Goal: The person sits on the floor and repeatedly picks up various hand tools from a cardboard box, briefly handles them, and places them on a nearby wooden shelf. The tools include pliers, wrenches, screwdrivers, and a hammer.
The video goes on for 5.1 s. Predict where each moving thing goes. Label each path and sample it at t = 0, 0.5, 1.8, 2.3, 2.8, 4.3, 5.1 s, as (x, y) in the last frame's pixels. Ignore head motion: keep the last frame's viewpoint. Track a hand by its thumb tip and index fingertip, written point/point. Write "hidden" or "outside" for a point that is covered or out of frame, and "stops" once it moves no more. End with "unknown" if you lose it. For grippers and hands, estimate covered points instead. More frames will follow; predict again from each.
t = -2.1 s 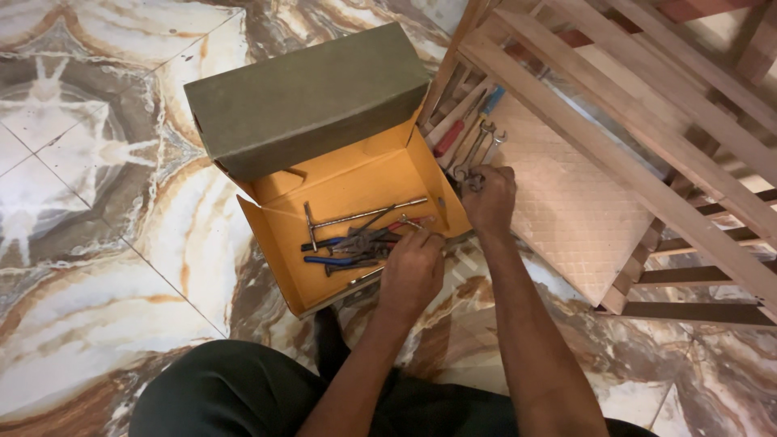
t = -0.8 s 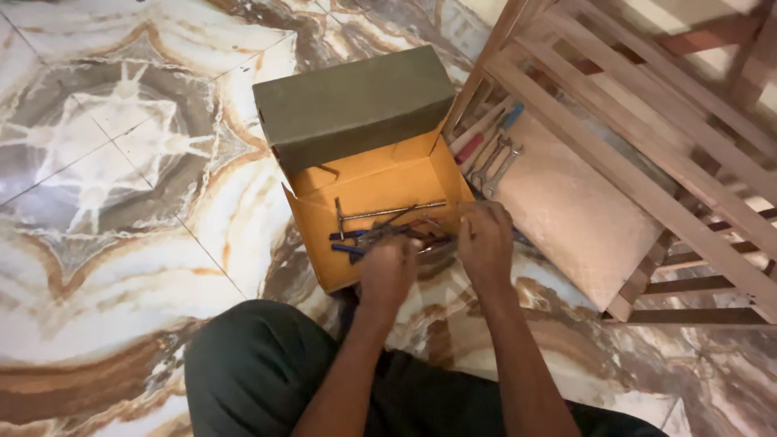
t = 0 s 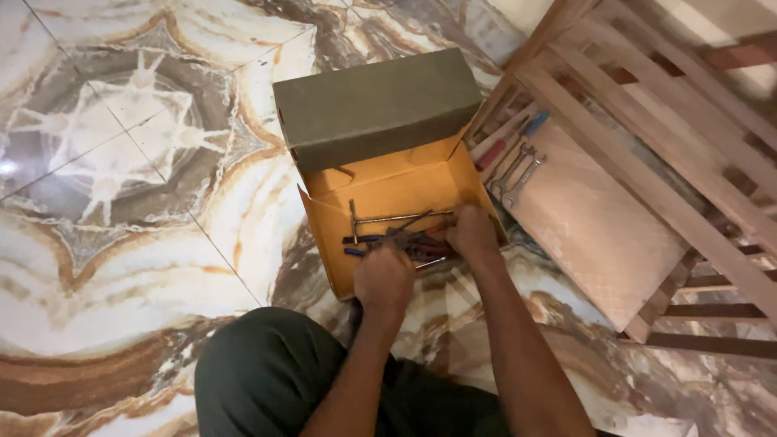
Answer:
small dark wrench: hidden (449, 217) (451, 207) (438, 207) (439, 190) stops
red-handled pliers: (416, 234) (416, 234) (416, 234) (416, 234) (414, 241) (415, 189) (415, 189)
long dark bolt: (412, 222) (412, 222) (412, 222) (412, 222) (412, 226) (414, 179) (414, 179)
left hand: (400, 251)/(394, 257) (399, 251)/(394, 256) (400, 251)/(397, 243) (396, 250)/(394, 251) (362, 246)/(353, 227) (422, 260)/(421, 258) (423, 258)/(422, 255)
right hand: (443, 227)/(448, 221) (454, 221)/(449, 218) (451, 214)/(449, 200) (444, 225)/(450, 219) (438, 247)/(431, 238) (427, 247)/(428, 247) (436, 262)/(432, 259)

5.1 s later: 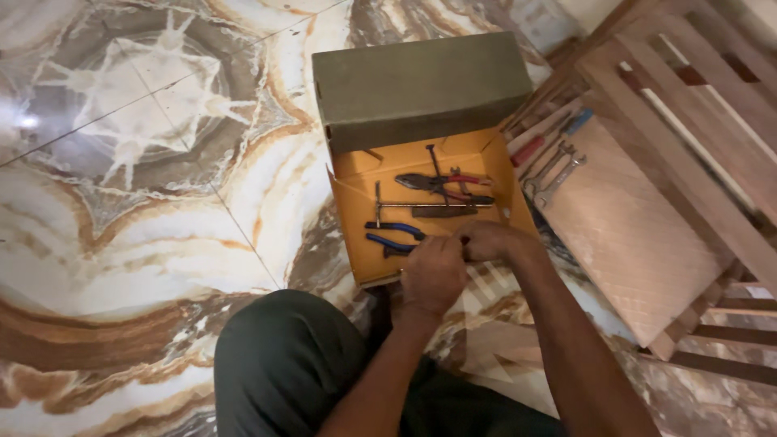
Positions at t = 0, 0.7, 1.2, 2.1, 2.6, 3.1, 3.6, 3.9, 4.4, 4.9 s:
shiny silver wrench: hidden (495, 272) (539, 316) (525, 313) (535, 318) (531, 315) (529, 317) (542, 323) (595, 290) (593, 198)
small brown scrap of sandpaper: hidden (457, 249) (511, 329) (495, 329) (497, 329) (496, 328) (499, 335) (513, 338) (556, 318) (522, 258)
left hand: (457, 254)/(457, 251) (457, 248)/(454, 244) (506, 328)/(515, 317) (489, 333)/(500, 320) (489, 334)/(499, 320) (489, 331)/(501, 319) (496, 334)/(504, 324) (518, 342)/(526, 331) (553, 318)/(568, 307) (513, 254)/(512, 255)
right hand: (464, 258)/(459, 254) (512, 266)/(509, 259) (535, 329)/(537, 312) (501, 331)/(518, 331) (510, 332)/(528, 332) (502, 328)/(524, 331) (510, 336)/(510, 330) (522, 341)/(515, 334) (568, 304)/(559, 305) (579, 220)/(573, 221)

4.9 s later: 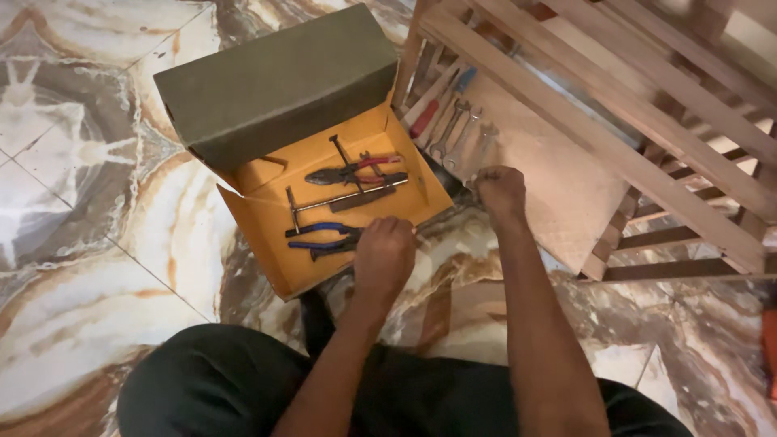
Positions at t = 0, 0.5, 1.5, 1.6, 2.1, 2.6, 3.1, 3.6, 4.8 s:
blue-handled pliers: (335, 237) (335, 237) (335, 237) (335, 237) (335, 237) (335, 237) (340, 235) (348, 220) (348, 220)
left hand: (409, 232)/(407, 233) (407, 235)/(403, 236) (345, 242)/(341, 243) (346, 241)/(342, 244) (345, 242)/(342, 243) (347, 242)/(344, 245) (351, 241)/(346, 245) (349, 239)/(343, 242) (312, 231)/(321, 231)
right hand: (477, 179)/(474, 181) (468, 177)/(467, 179) (397, 218)/(394, 209) (400, 221)/(401, 210) (401, 232)/(396, 227) (398, 233)/(389, 231) (378, 219)/(382, 219) (395, 229)/(403, 224) (326, 251)/(328, 246)

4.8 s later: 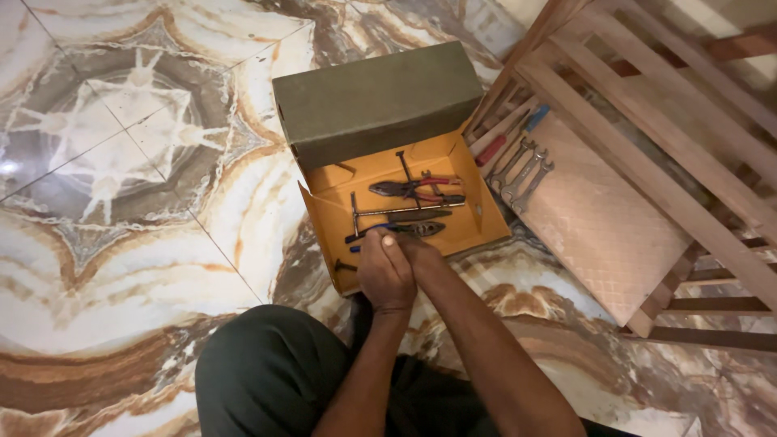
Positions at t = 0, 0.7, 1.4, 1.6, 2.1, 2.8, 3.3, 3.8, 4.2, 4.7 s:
small dark wrench: (431, 183) (431, 183) (431, 183) (431, 183) (431, 183) (431, 183) (429, 180) (466, 245) (505, 312) (486, 293)
left hand: (386, 236)/(391, 237) (394, 238)/(395, 235) (456, 268)/(459, 246) (485, 293)/(489, 288) (469, 308)/(468, 288) (463, 295)/(467, 288) (423, 232)/(421, 228) (431, 242)/(428, 240) (450, 253)/(449, 245) (467, 334)/(485, 308)
right hand: (376, 257)/(376, 253) (384, 257)/(383, 253) (453, 211)/(445, 196) (463, 187)/(454, 178) (467, 175)/(463, 162) (443, 184)/(438, 183) (423, 177)/(432, 177) (445, 157)/(452, 153) (526, 297)/(529, 294) (503, 317)/(506, 314)

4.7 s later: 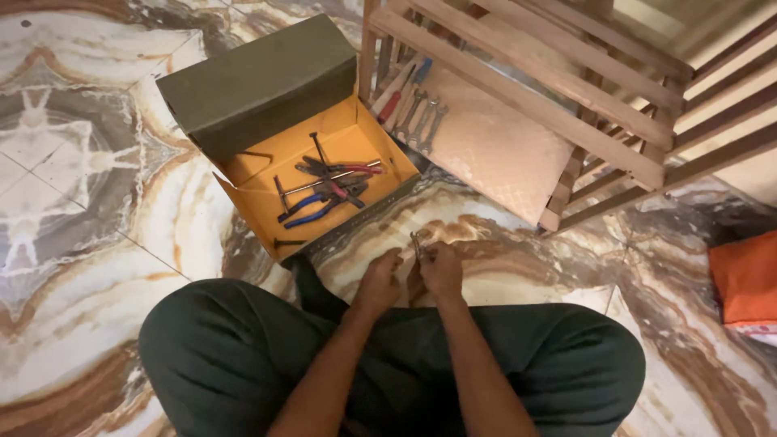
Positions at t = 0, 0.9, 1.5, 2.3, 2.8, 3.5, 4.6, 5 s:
small dark wrench: (416, 246) (408, 248) (413, 251) (412, 257) (444, 217) (442, 144) stops
small brown scrap of sandpaper: (398, 261) (397, 268) (398, 267) (402, 271) (429, 236) hidden (375, 200) hidden
left hand: (390, 277)/(400, 250) (402, 281)/(403, 256) (393, 276)/(401, 253) (400, 277)/(405, 257) (429, 243)/(433, 217) (433, 204)/(439, 182) (371, 212)/(374, 200) (315, 209)/(317, 205)
right hand: (421, 255)/(424, 253) (411, 261)/(418, 260) (413, 265)/(416, 259) (415, 270)/(414, 263) (442, 221)/(442, 223) (436, 146)/(438, 145) (407, 192)/(407, 186) (352, 187)/(359, 180)

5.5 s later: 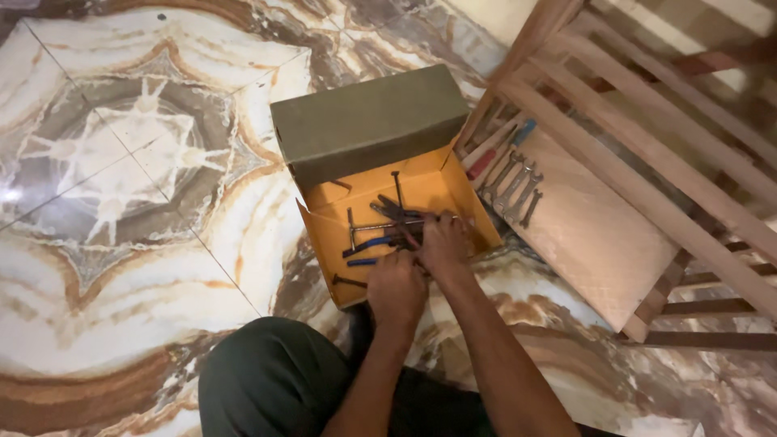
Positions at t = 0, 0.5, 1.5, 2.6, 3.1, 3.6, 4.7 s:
red-handled pliers: (399, 217) (403, 215) (507, 305) (500, 303) (510, 310) (501, 307) (500, 317)
left hand: (411, 266)/(411, 265) (412, 263)/(410, 263) (478, 351)/(488, 333) (466, 349)/(476, 326) (469, 350)/(483, 337) (467, 351)/(476, 330) (499, 356)/(504, 329)
right hand: (408, 242)/(429, 216) (409, 228)/(423, 227) (519, 327)/(507, 338) (493, 326)/(495, 329) (484, 335)/(521, 324) (508, 325)/(505, 322) (495, 339)/(493, 332)

